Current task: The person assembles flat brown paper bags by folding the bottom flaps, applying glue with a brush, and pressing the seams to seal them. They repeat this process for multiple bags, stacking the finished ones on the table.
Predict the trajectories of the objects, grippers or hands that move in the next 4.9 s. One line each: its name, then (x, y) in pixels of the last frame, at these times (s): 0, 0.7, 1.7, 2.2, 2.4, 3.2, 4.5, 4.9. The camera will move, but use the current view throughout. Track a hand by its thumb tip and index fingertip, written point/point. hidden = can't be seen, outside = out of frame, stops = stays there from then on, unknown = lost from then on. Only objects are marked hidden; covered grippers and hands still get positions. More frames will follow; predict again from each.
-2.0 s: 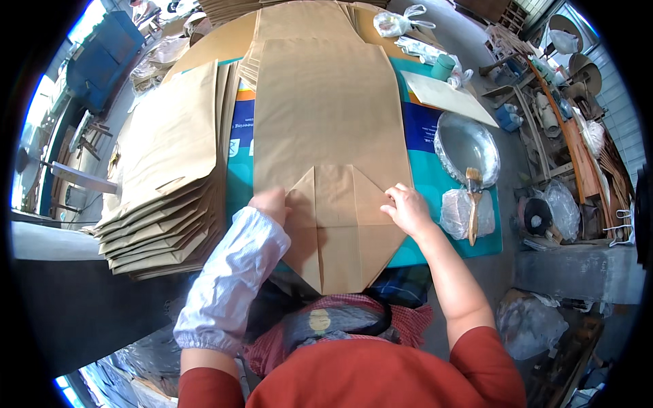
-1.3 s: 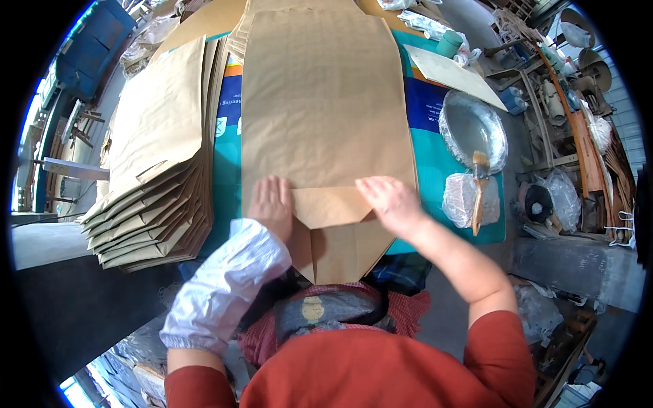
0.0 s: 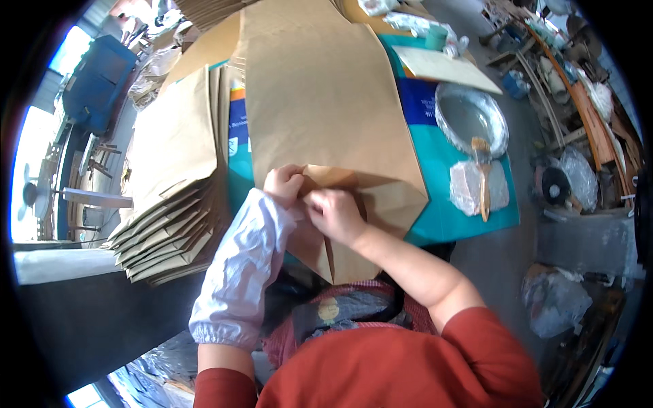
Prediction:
brown paper bag: (329, 143) (329, 122) (328, 125) (328, 127) (335, 129) (340, 119) (324, 133) (326, 132)
wooden-handled glue brush: (483, 175) (483, 175) (483, 175) (483, 175) (483, 175) (488, 134) (368, 199) (409, 202)
left hand: (300, 178)/(303, 174) (336, 171)/(333, 165) (344, 217)/(341, 188) (306, 231)/(310, 202) (314, 219)/(309, 203) (317, 246)/(303, 212) (333, 246)/(313, 179) (335, 239)/(317, 186)
right hand: (310, 210)/(315, 207) (364, 222)/(365, 219) (396, 207)/(386, 185) (383, 218)/(383, 216) (383, 196)/(387, 191) (481, 132)/(487, 133) (355, 195)/(356, 199) (398, 200)/(402, 204)

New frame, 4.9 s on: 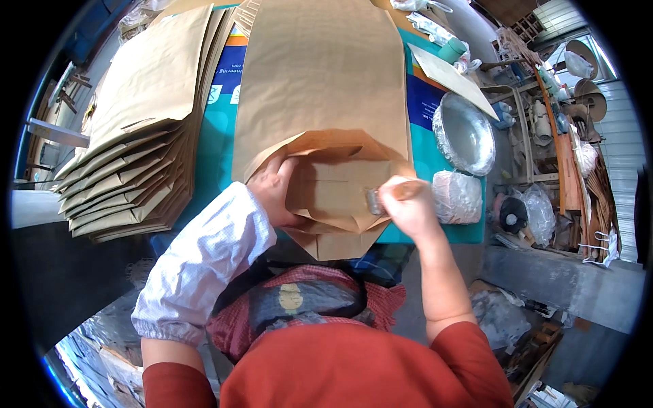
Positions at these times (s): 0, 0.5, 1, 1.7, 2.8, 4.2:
wooden-handled glue brush: (393, 195) (355, 179) (347, 181) (409, 133) (345, 131) (334, 257)
left hand: (304, 218)/(296, 157) (287, 216)/(274, 198) (285, 177)/(280, 170) (290, 173)/(291, 171) (296, 181)/(291, 139) (292, 154)/(297, 137)
right hand: (383, 191)/(386, 196) (353, 184)/(347, 175) (336, 176)/(336, 182) (425, 140)/(412, 126) (363, 128)/(344, 124) (336, 263)/(327, 254)

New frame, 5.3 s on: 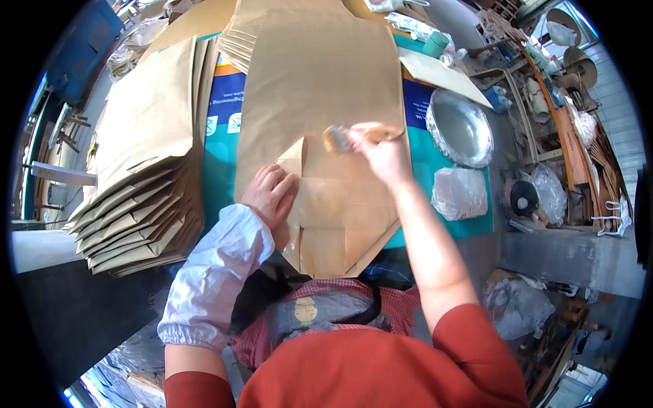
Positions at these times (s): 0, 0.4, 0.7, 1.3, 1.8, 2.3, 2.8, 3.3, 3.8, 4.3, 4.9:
brown paper bag: (322, 124) (324, 125) (343, 117) (330, 127) (332, 130) (335, 132) (330, 121) (334, 116) (333, 115) (338, 112) (179, 87)
wooden-handled glue brush: (360, 137) (334, 135) (475, 174) (467, 188) stops
left hand: (289, 196)/(291, 176) (290, 197)/(286, 180) (285, 197)/(283, 181) (269, 180)/(271, 170) (275, 226)/(293, 209) (272, 243)/(282, 231) (284, 200)/(274, 203) (307, 218)/(311, 187) (303, 230)/(294, 178) (303, 228)/(293, 178) (183, 159)/(182, 157)
right hand: (351, 135)/(352, 135) (329, 130)/(330, 129) (465, 179)/(468, 162) (374, 184)/(377, 183) (373, 228)/(355, 210) (366, 251)/(363, 238) (353, 206)/(365, 210) (335, 216)/(344, 186) (324, 184)/(343, 144) (322, 172)/(346, 137) (351, 186)/(349, 179)

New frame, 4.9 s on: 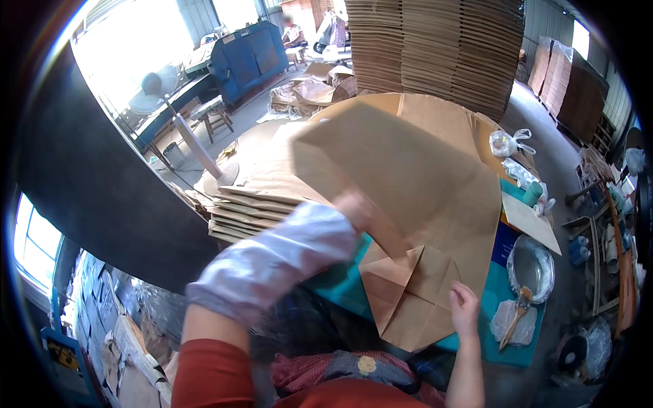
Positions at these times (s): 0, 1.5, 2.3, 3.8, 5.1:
left hand: (352, 216)/(352, 214) (388, 267)/(392, 265) (397, 292)/(405, 262) (413, 323)/(416, 318) (400, 302)/(410, 275)
right hand: (453, 292)/(453, 287) (469, 303)/(466, 302) (450, 310)/(462, 293) (440, 328)/(442, 316) (524, 341)/(522, 327)

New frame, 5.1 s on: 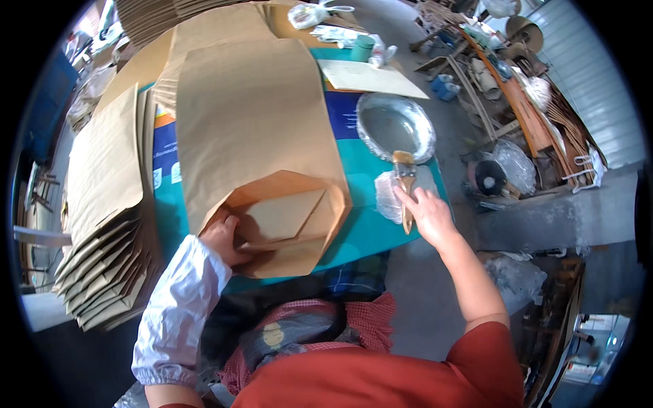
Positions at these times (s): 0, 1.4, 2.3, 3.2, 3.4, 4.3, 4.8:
wooden-handled glue brush: (406, 188) (288, 216) (324, 220) (275, 225) (314, 221) (291, 176) (282, 182)
left hand: (248, 257)/(236, 222) (256, 267)/(235, 196) (251, 265)/(234, 251) (246, 218)/(237, 216) (247, 218)/(238, 214) (210, 219)/(198, 200) (255, 251)/(238, 209)
right hand: (415, 207)/(403, 195) (278, 212)/(276, 214) (318, 221)/(312, 217) (258, 224)/(260, 228) (304, 220)/(307, 221) (318, 176)/(293, 171) (299, 174)/(281, 173)

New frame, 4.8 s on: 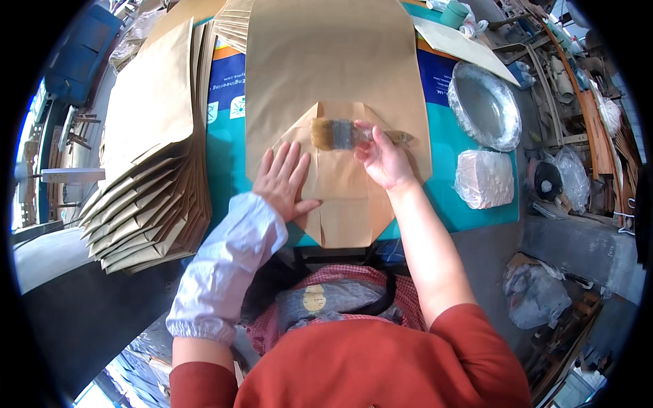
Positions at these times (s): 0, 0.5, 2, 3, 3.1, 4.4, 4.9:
brown paper bag: (337, 97) (333, 93) (334, 104) (333, 103) (334, 103) (330, 102) (336, 112)
wooden-handled glue brush: (357, 135) (391, 224) (393, 255) (389, 124) (389, 120) (493, 173) (493, 173)
left hand: (314, 204)/(302, 156) (314, 175)/(303, 136) (303, 159)/(306, 140) (299, 180)/(308, 160) (299, 180)/(308, 160) (287, 162)/(285, 140) (281, 181)/(285, 172)
right hand: (379, 129)/(358, 125) (392, 236)/(388, 221) (386, 252)/(385, 248) (381, 120)/(382, 123) (379, 116)/(381, 118) (431, 186)/(431, 176) (396, 185)/(389, 175)

